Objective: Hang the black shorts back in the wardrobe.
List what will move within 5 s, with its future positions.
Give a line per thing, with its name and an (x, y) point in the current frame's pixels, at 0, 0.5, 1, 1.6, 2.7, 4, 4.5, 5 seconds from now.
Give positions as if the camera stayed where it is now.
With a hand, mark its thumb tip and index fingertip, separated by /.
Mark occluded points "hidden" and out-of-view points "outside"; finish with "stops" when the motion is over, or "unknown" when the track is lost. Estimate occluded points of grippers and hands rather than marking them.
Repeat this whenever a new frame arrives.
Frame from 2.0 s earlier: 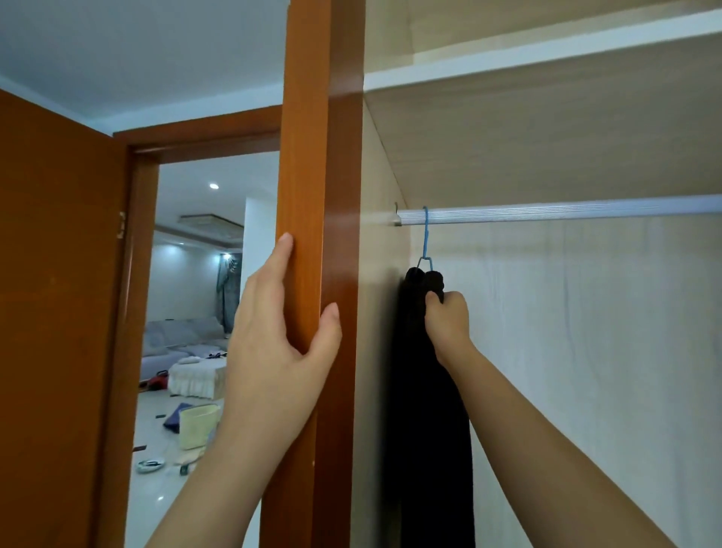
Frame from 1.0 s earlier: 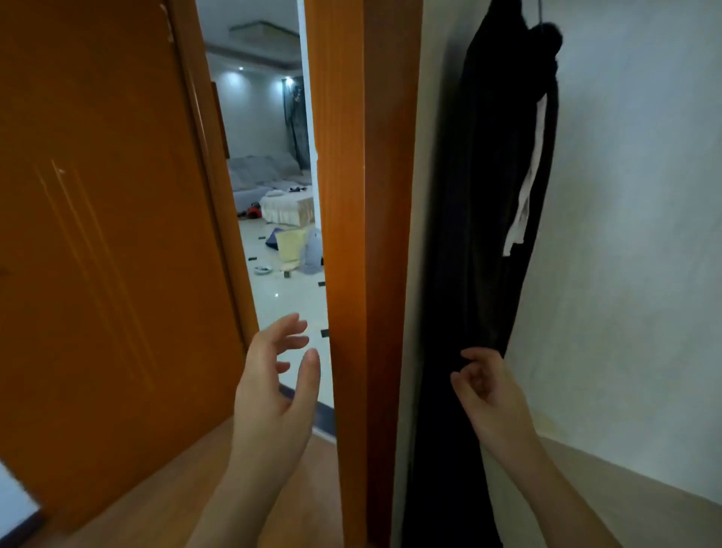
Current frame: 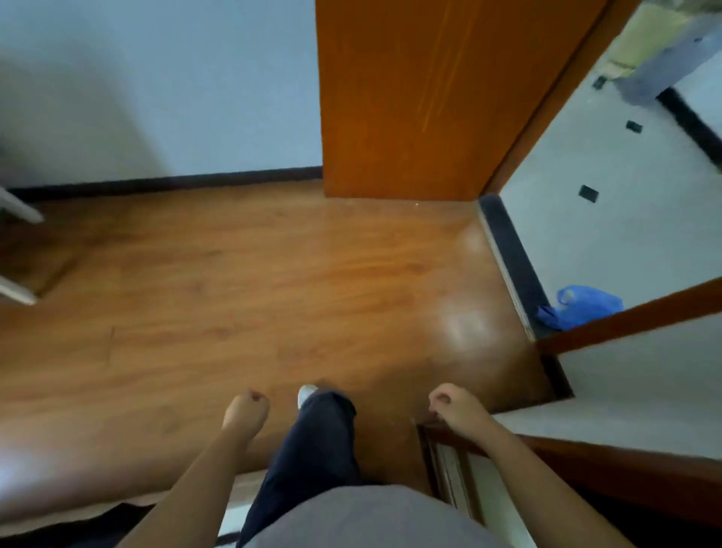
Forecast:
left hand: (259, 405)/(263, 408) (120, 465)/(126, 462) (72, 445)/(85, 441) (54, 522)/(76, 512) outside outside outside outside
right hand: (432, 398)/(427, 405) (276, 285)/(274, 291) (187, 226)/(199, 231) outside outside outside outside outside

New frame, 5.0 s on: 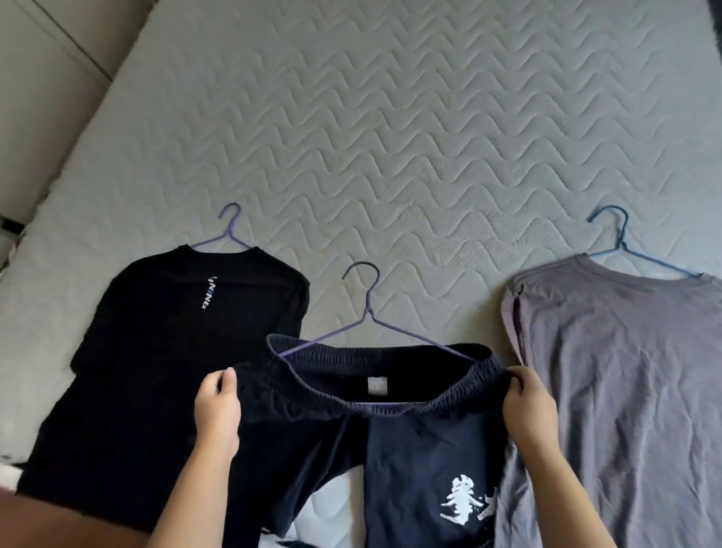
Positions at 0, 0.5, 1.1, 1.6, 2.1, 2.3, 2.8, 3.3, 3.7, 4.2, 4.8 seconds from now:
black shorts on a purple hanger: (367, 446) outside outside outside outside outside outside outside outside outside outside
left hand: (228, 367)/(230, 366) outside outside outside outside outside outside outside outside outside outside
right hand: (518, 380)/(506, 369) (428, 526)/(413, 517) outside outside outside outside outside outside outside outside outside

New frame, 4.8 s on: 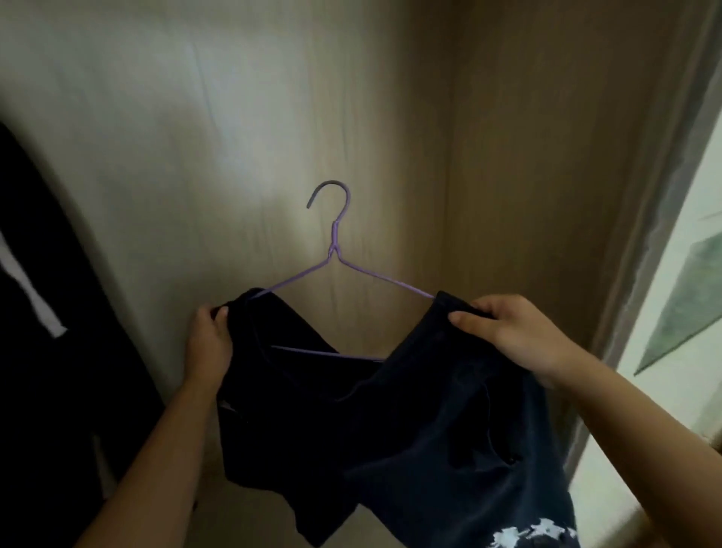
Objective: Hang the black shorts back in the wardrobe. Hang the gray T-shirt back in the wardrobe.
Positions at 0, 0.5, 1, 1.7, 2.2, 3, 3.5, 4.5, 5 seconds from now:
black pants on a blue hanger: (56, 407) (56, 407) outside outside outside (1, 473) outside outside hidden
black shorts on a purple hanger: (384, 441) (263, 324) (46, 260) outside outside outside (51, 315) hidden hidden
left hand: (222, 306)/(219, 313) (35, 194)/(38, 170) outside outside outside outside outside unknown
right hand: (444, 313)/(461, 337) (280, 197)/(287, 241) (69, 82)/(93, 158) outside outside outside outside/(110, 544) outside unknown

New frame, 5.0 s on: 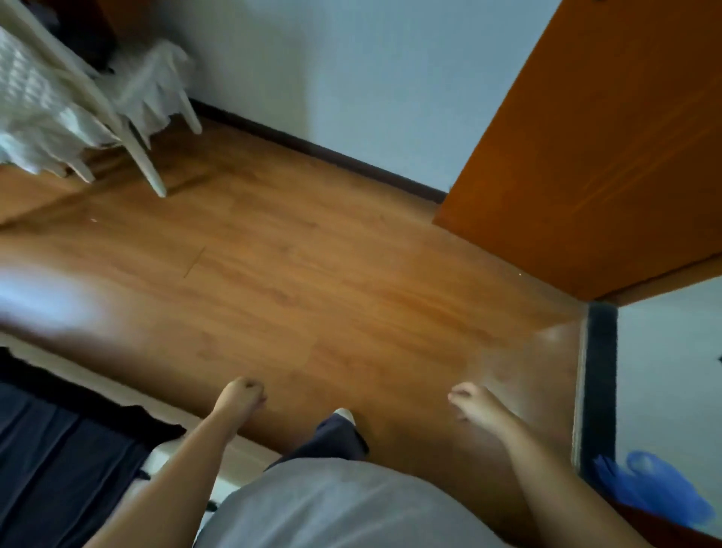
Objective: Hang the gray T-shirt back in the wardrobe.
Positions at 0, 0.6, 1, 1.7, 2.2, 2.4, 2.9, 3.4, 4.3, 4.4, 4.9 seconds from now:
left hand: (259, 386)/(262, 390) (235, 367)/(247, 367) (176, 372)/(178, 376) outside outside outside outside outside outside outside outside
right hand: (448, 392)/(450, 391) (413, 262)/(415, 269) (302, 198)/(310, 205) outside outside outside outside outside outside outside outside

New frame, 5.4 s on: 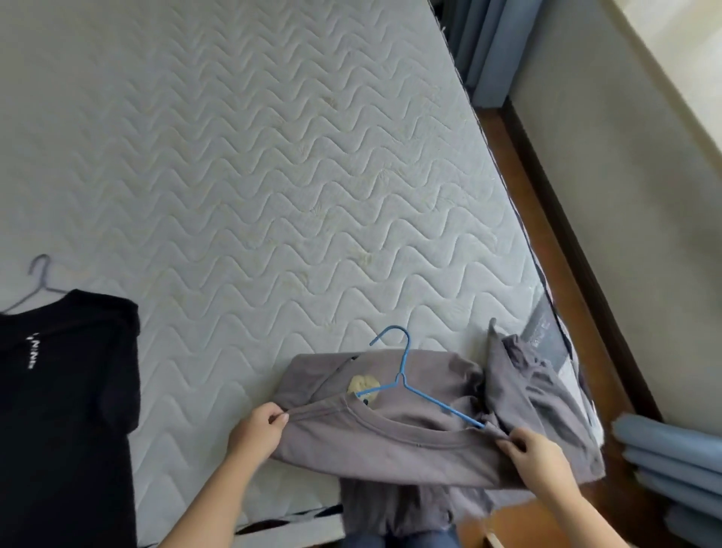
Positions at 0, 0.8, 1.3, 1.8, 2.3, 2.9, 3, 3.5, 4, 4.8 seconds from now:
gray T-shirt on a blue hanger: (423, 446) (393, 541) outside outside outside outside outside outside outside outside
left hand: (284, 413)/(284, 424) outside outside unknown
right hand: (496, 444)/(510, 456) (460, 477)/(471, 509) outside outside outside outside outside outside outside outside

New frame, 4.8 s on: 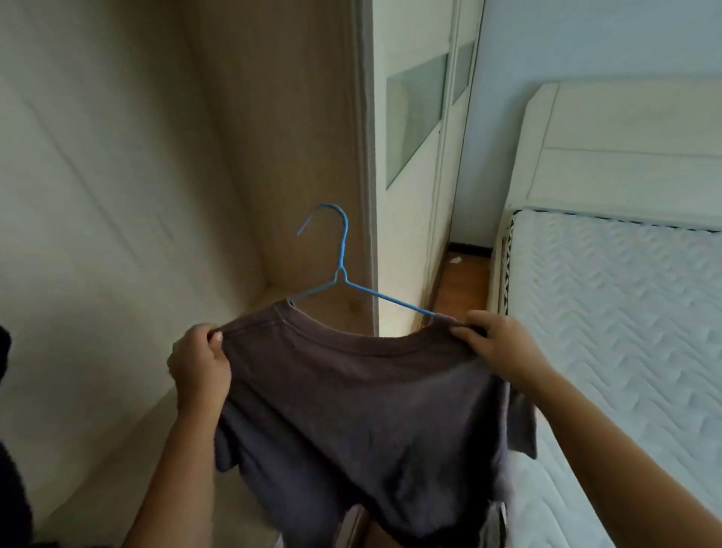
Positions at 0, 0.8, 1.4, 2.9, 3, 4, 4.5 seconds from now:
gray T-shirt on a blue hanger: (367, 424) (209, 261) (82, 183) outside outside outside (125, 305)
left hand: (210, 335)/(207, 334) (8, 124)/(30, 145) outside unknown
right hand: (451, 328)/(461, 343) (220, 146)/(242, 160) outside/(35, 13) outside outside (146, 339)/(149, 332) outside

